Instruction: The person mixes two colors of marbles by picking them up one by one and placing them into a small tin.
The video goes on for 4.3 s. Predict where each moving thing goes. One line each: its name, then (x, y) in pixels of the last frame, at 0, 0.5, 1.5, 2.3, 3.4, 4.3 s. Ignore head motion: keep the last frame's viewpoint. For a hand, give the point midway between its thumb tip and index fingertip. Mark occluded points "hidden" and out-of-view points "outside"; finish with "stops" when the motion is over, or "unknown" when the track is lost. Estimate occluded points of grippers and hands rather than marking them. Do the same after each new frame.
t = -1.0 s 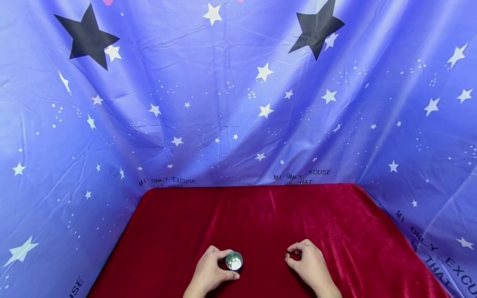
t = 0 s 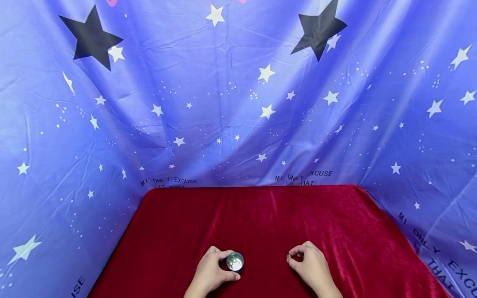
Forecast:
clear yellow-green marble: (288, 257) (287, 257) (282, 251) (265, 237) (245, 250) (240, 255)
right hand: (296, 260) (295, 260) (289, 256) (271, 241) (251, 253) (245, 257)

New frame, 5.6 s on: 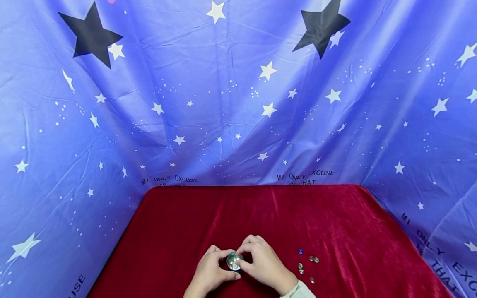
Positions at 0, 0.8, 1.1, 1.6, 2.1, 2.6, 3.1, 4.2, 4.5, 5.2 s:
right hand: (242, 261) (244, 261) (248, 260) (257, 260) (266, 259) (285, 251) (306, 248) (308, 255) stops

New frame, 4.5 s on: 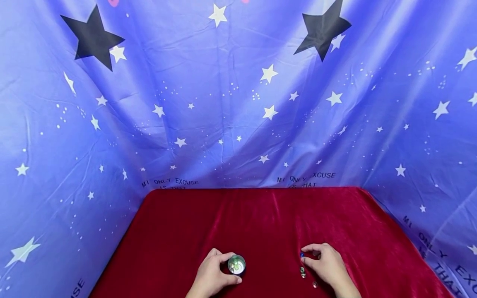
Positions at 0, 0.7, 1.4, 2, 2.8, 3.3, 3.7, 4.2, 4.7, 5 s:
blue marble: (302, 254) (302, 254) (303, 254) (303, 253) (298, 248) (290, 244) (281, 243) (271, 242) (261, 245) (256, 248)
right hand: (309, 257) (309, 257) (309, 257) (309, 256) (305, 250) (297, 247) (287, 245) (278, 245) (266, 249) (261, 252)

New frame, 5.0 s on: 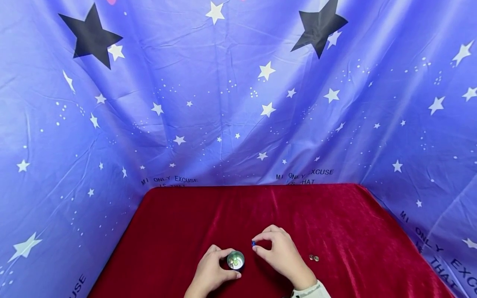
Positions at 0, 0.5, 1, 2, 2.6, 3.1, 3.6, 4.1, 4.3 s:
blue marble: (254, 243) (247, 246) (243, 250) (239, 256) hidden hidden hidden hidden hidden
right hand: (259, 247) (252, 249) (248, 253) (244, 258) (245, 258) (249, 259) (260, 261) (274, 262) (281, 262)

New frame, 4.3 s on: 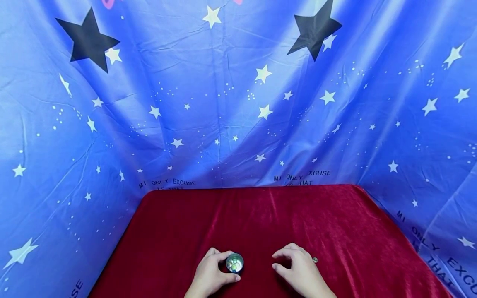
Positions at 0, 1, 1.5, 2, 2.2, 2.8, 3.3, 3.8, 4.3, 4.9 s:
clear greenish marble: hidden hidden hidden (300, 260) (299, 260) (299, 260) (293, 257) (287, 254) (276, 256) (264, 254)
right hand: (280, 263) (301, 261) (301, 263) (301, 265) (301, 267) (300, 265) (299, 254) (292, 256) (280, 259) (268, 257)

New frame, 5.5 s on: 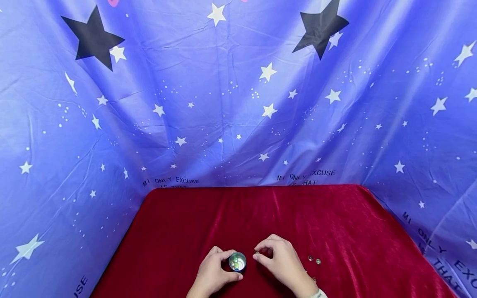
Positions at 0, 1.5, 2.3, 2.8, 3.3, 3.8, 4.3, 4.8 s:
clear greenish marble: (257, 252) (243, 257) (242, 258) hidden hidden hidden hidden hidden
right hand: (260, 255) (247, 261) (246, 262) (248, 262) (253, 262) (264, 261) (277, 259) (297, 255)

